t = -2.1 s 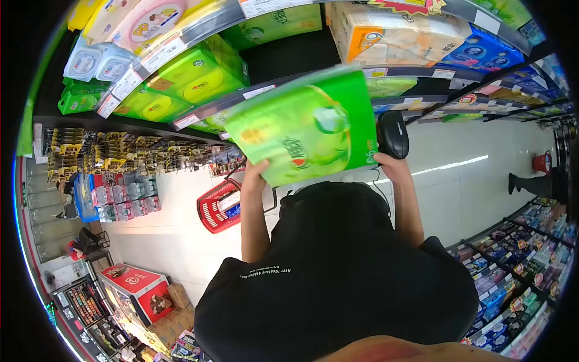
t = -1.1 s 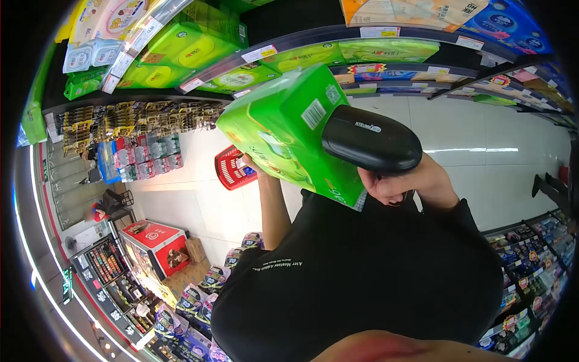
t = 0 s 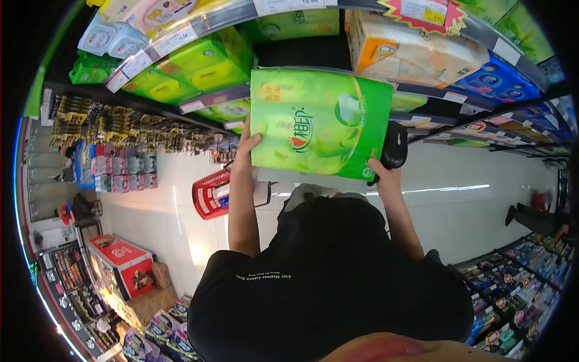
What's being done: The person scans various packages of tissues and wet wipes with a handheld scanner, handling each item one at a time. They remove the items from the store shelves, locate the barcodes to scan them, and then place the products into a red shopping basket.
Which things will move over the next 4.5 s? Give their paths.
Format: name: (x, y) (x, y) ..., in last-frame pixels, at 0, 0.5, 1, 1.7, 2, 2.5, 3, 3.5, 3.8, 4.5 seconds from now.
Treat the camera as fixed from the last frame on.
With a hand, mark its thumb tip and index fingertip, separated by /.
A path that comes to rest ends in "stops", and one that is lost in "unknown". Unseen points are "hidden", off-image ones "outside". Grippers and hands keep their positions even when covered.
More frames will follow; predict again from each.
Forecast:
green tissue multipack: (319, 125) (303, 97) (292, 87) (295, 60) (299, 56) (297, 55) (300, 58) (296, 46) (292, 44) (316, 43)
black handheld barcode scanner: (394, 145) (386, 118) (375, 104) (393, 89) (383, 105) (394, 95) (390, 80) (369, 90) (291, 98) (371, 103)
left hand: (256, 135)/(258, 115) (245, 108)/(251, 96) (229, 136)/(233, 95) (267, 74)/(293, 90) (269, 67)/(291, 84) (273, 64)/(297, 85) (261, 88)/(225, 68) (254, 67)/(228, 58) (252, 56)/(234, 54) (291, 28)/(290, 25)
right hand: (367, 161)/(377, 139) (354, 132)/(373, 108) (358, 105)/(354, 100) (369, 103)/(370, 75) (363, 121)/(363, 101) (360, 101)/(371, 73) (357, 91)/(366, 72) (339, 97)/(357, 88) (283, 109)/(293, 72) (355, 115)/(359, 104)

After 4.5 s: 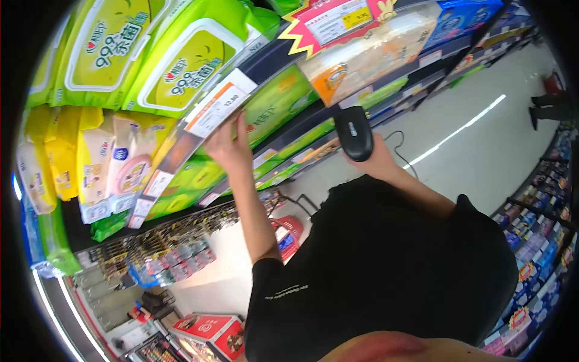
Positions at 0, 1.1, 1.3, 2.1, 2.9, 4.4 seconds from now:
green tissue multipack: (271, 109) (220, 135) stops
black handheld barcode scanner: (354, 133) (420, 96) (435, 95) (462, 86) (453, 118) (393, 240)
orange and cream tissue multipack: (371, 56) (391, 49) (395, 46) (389, 85) (391, 129) (372, 203)
left hand: (240, 113)/(237, 112) (349, 70)/(338, 47) (359, 66)/(347, 43) (330, 144)/(329, 142) (387, 173)/(361, 145) (332, 223)/(338, 200)
right hand: (345, 154)/(344, 141) (402, 114)/(402, 96) (417, 111)/(420, 90) (459, 99)/(438, 82) (443, 141)/(436, 123) (403, 270)/(392, 257)

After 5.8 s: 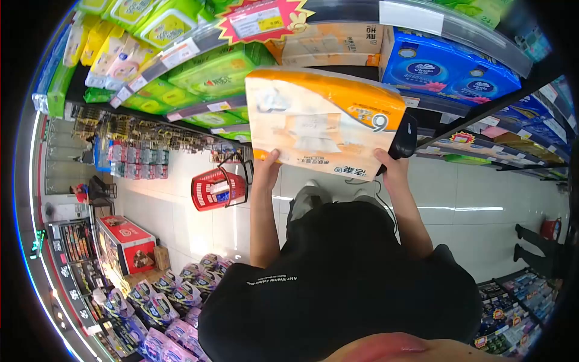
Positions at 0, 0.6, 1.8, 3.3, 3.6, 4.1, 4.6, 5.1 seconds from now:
black handheld barcode scanner: (404, 136) (410, 117) (410, 122) (464, 149) (494, 123) (499, 118) (486, 127) (441, 169)
orange and cream tissue multipack: (324, 122) (324, 105) (321, 91) (315, 78) stops
blue Vinda tissue pack: (418, 65) (418, 65) (418, 65) (415, 63) (418, 58) (422, 114) (392, 155) (362, 148)
left hand: (276, 151)/(271, 133) (282, 139)/(278, 120) (277, 118)/(279, 106) (404, 78)/(404, 46) (415, 94)/(406, 53) (413, 142)/(419, 106) (362, 183)/(350, 128) (312, 147)/(325, 132)
right hand: (375, 151)/(385, 129) (374, 133)/(389, 109) (388, 140)/(385, 115) (442, 153)/(454, 133) (473, 124)/(488, 107) (481, 126)/(492, 97) (467, 129)/(477, 116) (424, 179)/(426, 164)

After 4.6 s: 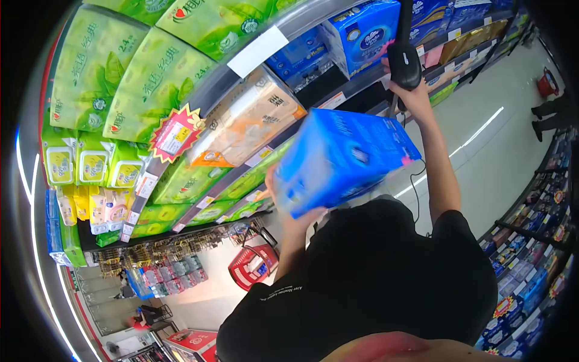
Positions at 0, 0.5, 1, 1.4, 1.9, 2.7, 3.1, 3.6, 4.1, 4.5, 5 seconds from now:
black handheld barcode scanner: (404, 65) (393, 135) (369, 143) (365, 135) (352, 137) (283, 250) (262, 274) (247, 276) (304, 231) (390, 158) (399, 84)
blue Vinda tissue pack: (342, 158) (323, 168) (325, 185) (326, 182) (318, 189) (275, 215) (265, 227) (255, 234) (256, 225) (326, 188) (340, 125)
left hand: (319, 203)/(285, 167) (277, 196)/(282, 177) (287, 215)/(292, 205) (294, 212)/(311, 202) (290, 224)/(304, 208) (270, 263)/(287, 235) (261, 269)/(279, 244) (255, 275)/(273, 251) (255, 269)/(260, 248) (293, 235)/(283, 205) (328, 176)/(327, 148)
right hand: (389, 83)/(390, 64) (383, 156)/(379, 141) (359, 156)/(359, 150) (358, 147)/(353, 142) (344, 152)/(340, 145) (283, 276)/(282, 269) (261, 293)/(263, 287) (249, 293)/(252, 288) (290, 250)/(294, 226) (380, 179)/(365, 159) (390, 112)/(381, 77)

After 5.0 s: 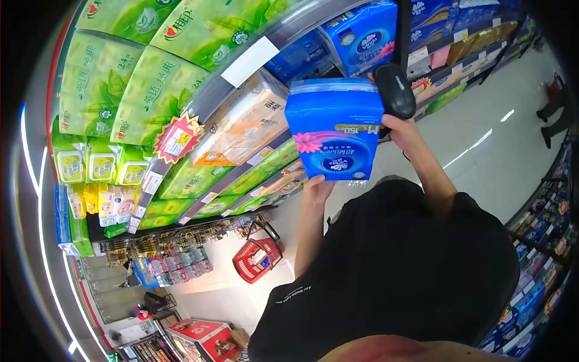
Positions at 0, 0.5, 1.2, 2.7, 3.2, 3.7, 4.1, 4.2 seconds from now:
black handheld barcode scanner: (394, 91) (378, 93) (372, 84) (378, 87) (402, 105) (442, 81) (448, 92) (447, 96)
blue Vinda tissue pack: (335, 129) (327, 107) (330, 110) (302, 67) stops
blue Vinda tissue pack: (364, 41) (364, 41) (364, 41) (364, 41) (368, 40) (374, 49) (390, 85) (392, 85)
left hand: (323, 179)/(324, 150) (345, 157)/(340, 130) (346, 171)/(340, 149) (325, 89)/(293, 66) (369, 55)/(355, 19) (365, 73)/(367, 57) (345, 97)/(362, 99) (353, 90)/(370, 93)
right hand: (383, 119)/(377, 82) (364, 118)/(369, 93) (363, 107)/(365, 95) (361, 111)/(363, 85) (391, 124)/(388, 112) (426, 91)/(418, 74) (439, 95)/(428, 88) (434, 103)/(428, 98)

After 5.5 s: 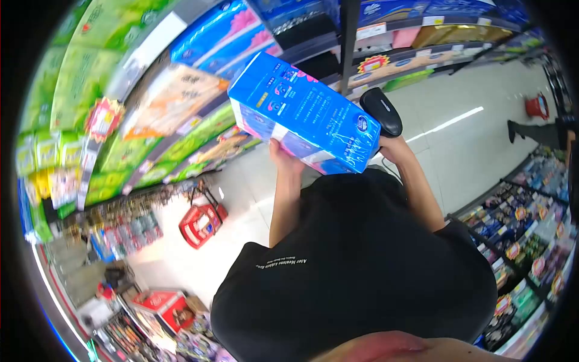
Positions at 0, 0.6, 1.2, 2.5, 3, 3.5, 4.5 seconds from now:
black handheld barcode scanner: (382, 112) (377, 147) (362, 145) (246, 213) (337, 140) (386, 88) (382, 37)
blue Vinda tissue pack: (305, 116) (319, 159) (307, 173) (241, 185) (281, 175) (330, 102) (312, 47)
left hand: (268, 140)/(284, 116) (299, 180)/(295, 163) (269, 200)/(293, 172) (257, 203)/(217, 192) (244, 185)/(262, 163) (310, 121)/(294, 90) (300, 101)/(280, 78)
right hand: (372, 141)/(363, 116) (371, 178)/(363, 150) (348, 169)/(344, 147) (248, 236)/(253, 226) (320, 162)/(323, 146) (366, 108)/(363, 89) (379, 59)/(364, 52)

